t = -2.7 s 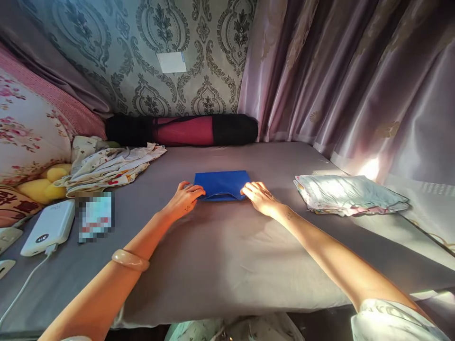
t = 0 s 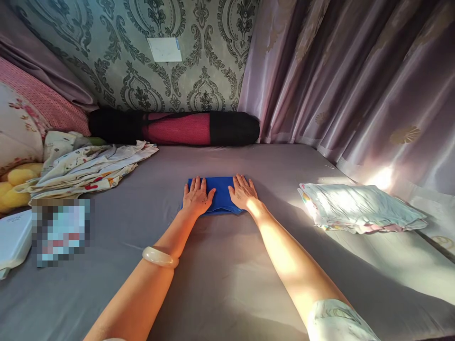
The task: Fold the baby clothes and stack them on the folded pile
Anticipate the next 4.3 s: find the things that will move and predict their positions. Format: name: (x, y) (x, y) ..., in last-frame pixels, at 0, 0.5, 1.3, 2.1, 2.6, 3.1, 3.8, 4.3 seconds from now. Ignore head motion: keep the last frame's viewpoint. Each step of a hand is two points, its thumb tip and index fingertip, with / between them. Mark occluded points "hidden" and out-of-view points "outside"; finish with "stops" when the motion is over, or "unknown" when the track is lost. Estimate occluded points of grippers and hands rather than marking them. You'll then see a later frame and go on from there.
left hand: (214, 188)/(205, 179) (207, 187)/(199, 179) (172, 169)/(183, 169) (166, 169)/(180, 168) (164, 168)/(179, 167) unknown
right hand: (230, 186)/(233, 178) (232, 185)/(236, 177) (211, 189)/(216, 180) (193, 187)/(199, 178) (178, 194)/(184, 184) (195, 181)/(195, 172) (214, 190)/(213, 179) (229, 185)/(231, 176)

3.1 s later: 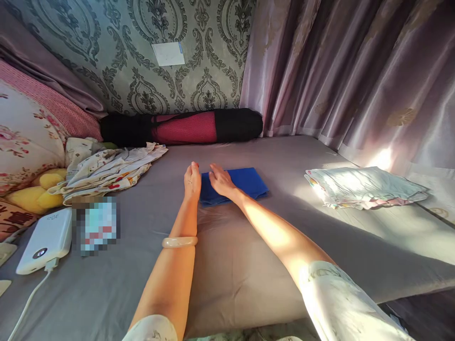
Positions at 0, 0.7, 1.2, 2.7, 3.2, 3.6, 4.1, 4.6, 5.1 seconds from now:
blue baby garment: (233, 185) (233, 185) (233, 185) (230, 189) (249, 186) (322, 172) (397, 176) (404, 185) (412, 185)
right hand: (210, 174)/(209, 167) (228, 182)/(225, 173) (241, 177)/(241, 169) (254, 178)/(257, 179) (267, 174)/(275, 178) (345, 162)/(344, 164) (414, 164)/(404, 169) (408, 177)/(404, 180) (410, 187)/(409, 176)

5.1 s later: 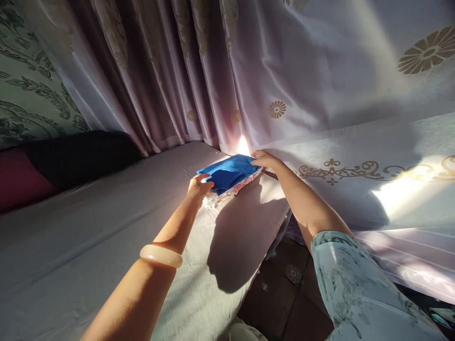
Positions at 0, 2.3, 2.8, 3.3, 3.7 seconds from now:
blue baby garment: (229, 173) (87, 224) stops
right hand: (252, 163)/(251, 155) (208, 176)/(204, 175) unknown

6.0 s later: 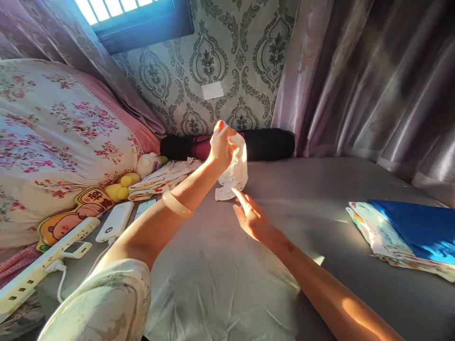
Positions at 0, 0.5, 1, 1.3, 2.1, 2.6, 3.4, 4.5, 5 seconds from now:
white printed baby shirt: (234, 169) (260, 173) (248, 171) (254, 191) (252, 204) (251, 207) (253, 201) (250, 220) (247, 175)
right hand: (237, 206)/(233, 189) (253, 197)/(250, 185) (273, 173)/(281, 172) (287, 175)/(287, 179) (287, 191)/(276, 188) (272, 201)/(261, 195) unknown

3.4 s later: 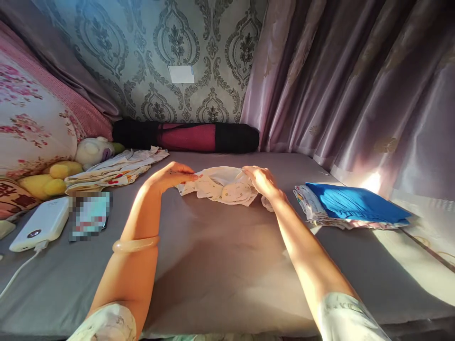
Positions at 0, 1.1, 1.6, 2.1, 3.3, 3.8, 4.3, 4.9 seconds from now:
white printed baby shirt: (224, 186) (222, 198) (220, 158) (223, 166) (217, 218) (215, 205) (215, 197) (216, 195)
left hand: (200, 178)/(197, 179) (169, 143)/(173, 143) (175, 123)/(175, 122) (190, 126)/(190, 132) (194, 181)/(196, 183) (196, 170)/(197, 171) (198, 167)/(196, 171) (209, 167)/(208, 164)

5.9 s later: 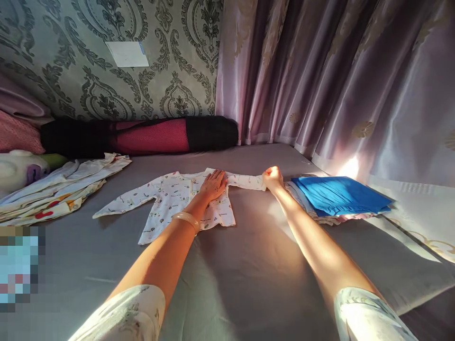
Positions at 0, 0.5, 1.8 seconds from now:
left hand: (226, 180)/(225, 173) (229, 182)/(225, 174) (171, 184)/(170, 177)
right hand: (268, 174)/(266, 172) (266, 181)/(264, 176) (201, 175)/(206, 170)

